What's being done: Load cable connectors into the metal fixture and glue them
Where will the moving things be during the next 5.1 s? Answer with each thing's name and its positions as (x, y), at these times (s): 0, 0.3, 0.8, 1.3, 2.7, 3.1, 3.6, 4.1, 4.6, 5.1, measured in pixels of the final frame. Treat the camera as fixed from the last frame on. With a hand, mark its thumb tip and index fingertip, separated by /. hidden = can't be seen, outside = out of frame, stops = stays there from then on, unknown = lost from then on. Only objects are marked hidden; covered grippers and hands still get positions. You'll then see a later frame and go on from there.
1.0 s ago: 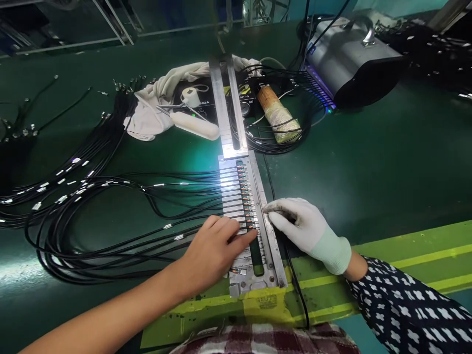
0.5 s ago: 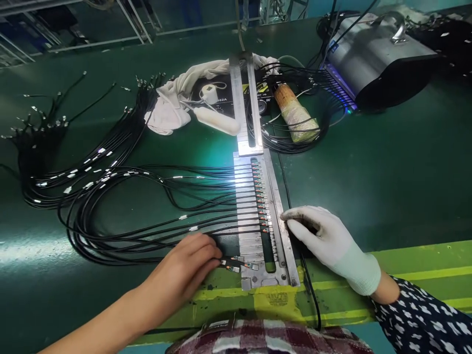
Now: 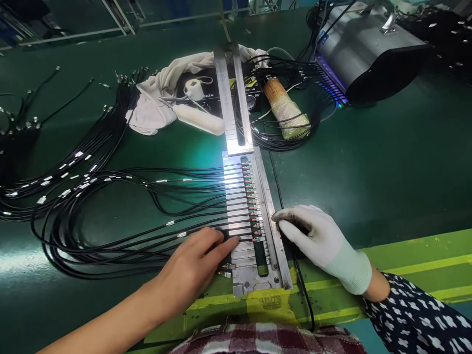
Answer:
black cable with connector: hidden hidden hidden (217, 271) (253, 248) (250, 242) (251, 250) (250, 249) (251, 248) (242, 247)
left hand: (218, 253)/(237, 241) (219, 256)/(241, 243) (210, 257)/(235, 243) (204, 271)/(216, 267) (244, 259)/(264, 248) (243, 259)/(259, 246) (244, 261)/(262, 248) (244, 261)/(261, 250) (245, 260)/(262, 248) (216, 261)/(228, 251)

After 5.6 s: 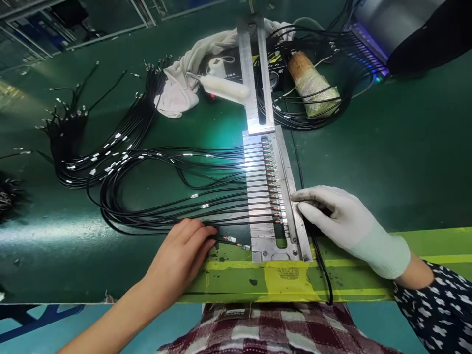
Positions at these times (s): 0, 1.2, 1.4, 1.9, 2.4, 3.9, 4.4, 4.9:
coiled bundle of black cables: (310, 122) (310, 122) (310, 122) (310, 122) (310, 122) (310, 122) (310, 122) (339, 76)
black cable with connector: (225, 240) (275, 221) (269, 221) (264, 226) (264, 226) (264, 226) (264, 226) hidden
black cable with connector: hidden hidden hidden (230, 249) (264, 236) (269, 236) (257, 226) hidden
left hand: (212, 242)/(218, 236) (258, 240)/(274, 229) (250, 238)/(272, 228) (215, 249)/(222, 246) (243, 243)/(261, 238) (261, 261)/(269, 244) unknown
right hand: (301, 205)/(293, 202) (303, 204)/(295, 202) (302, 204)/(294, 202) (302, 206)/(295, 204) (303, 205)/(295, 203) (291, 205)/(289, 181) (281, 190)/(276, 168) (277, 118)/(282, 105)

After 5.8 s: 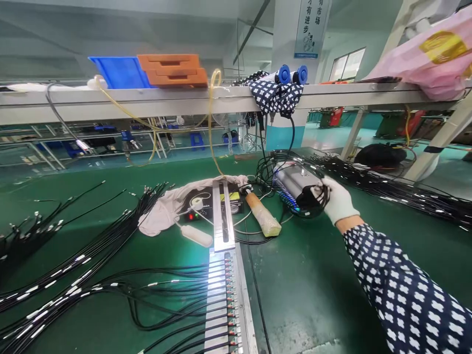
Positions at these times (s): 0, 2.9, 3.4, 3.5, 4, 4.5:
cardboard sleeve wrapped in tape: (263, 214) (214, 276) (266, 285) (278, 287) (348, 298) (308, 327)
glue syringe with green cap: hidden (245, 202) (299, 218) (313, 222) (421, 254) (363, 248)
coiled bundle of black cables: hidden (307, 209) (286, 193) (273, 211) (257, 227) (257, 227)
left hand: (213, 212)/(213, 201) (226, 279)/(227, 241) unknown

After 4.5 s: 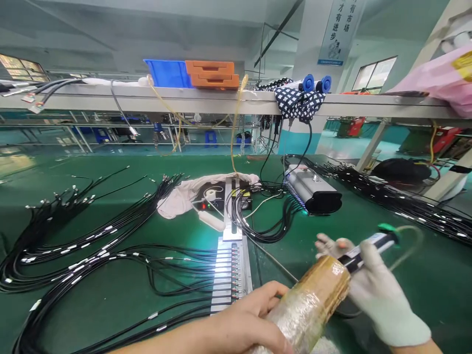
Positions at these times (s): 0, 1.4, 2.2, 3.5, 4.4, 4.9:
cardboard sleeve wrapped in tape: (306, 307) (264, 210) stops
glue syringe with green cap: (367, 251) (280, 233) (272, 254) stops
left hand: outside/(294, 311) (223, 247)/(222, 245) stops
right hand: (366, 233)/(349, 242) (258, 232)/(257, 235) (247, 259)/(247, 246) stops

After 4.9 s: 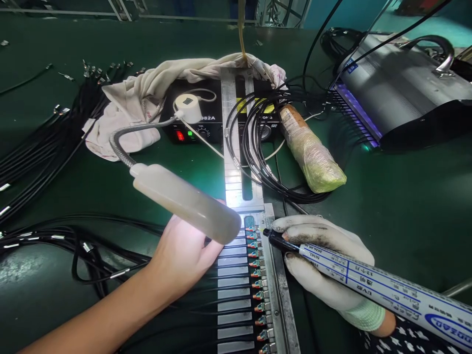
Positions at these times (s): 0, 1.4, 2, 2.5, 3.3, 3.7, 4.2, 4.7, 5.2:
glue syringe with green cap: (372, 284) (380, 299) (380, 298) (383, 301) (377, 292) (377, 293) (379, 297) (378, 293) outside
left hand: (222, 226)/(226, 210) (225, 225)/(226, 210) (225, 226)/(227, 213) (225, 224)/(228, 213) (224, 226)/(226, 212) (223, 225)/(226, 210) (224, 225)/(225, 211) (224, 226)/(226, 212) (226, 256)/(231, 233)
right hand: (285, 255)/(286, 240) (289, 267)/(287, 252) (286, 264)/(288, 252) (290, 266)/(290, 255) (286, 259)/(286, 248) (287, 260)/(287, 249) (292, 261)/(287, 253) (287, 262)/(287, 250) (310, 296)/(313, 278)

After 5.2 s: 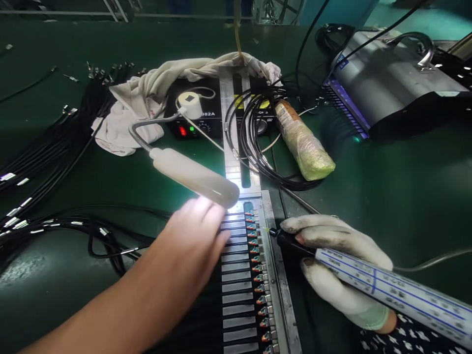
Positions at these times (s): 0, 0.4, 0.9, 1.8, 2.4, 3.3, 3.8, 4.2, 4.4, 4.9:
glue syringe with green cap: (383, 287) (367, 296) (369, 294) (361, 282) (362, 284) (380, 297) (368, 298) (370, 298) (372, 299) (370, 292)
left hand: (227, 233)/(232, 215) (260, 302)/(253, 253) (256, 300)/(252, 251) (257, 297)/(253, 251) (259, 297)/(253, 251) (260, 305)/(257, 259) stops
right hand: (298, 259)/(300, 240) (280, 258)/(280, 243) (281, 261)/(281, 245) (280, 254)/(281, 237) (283, 260)/(283, 243) (296, 266)/(298, 245) (283, 265)/(283, 249) (286, 268)/(285, 251) (286, 273)/(286, 253) (285, 266)/(284, 247)

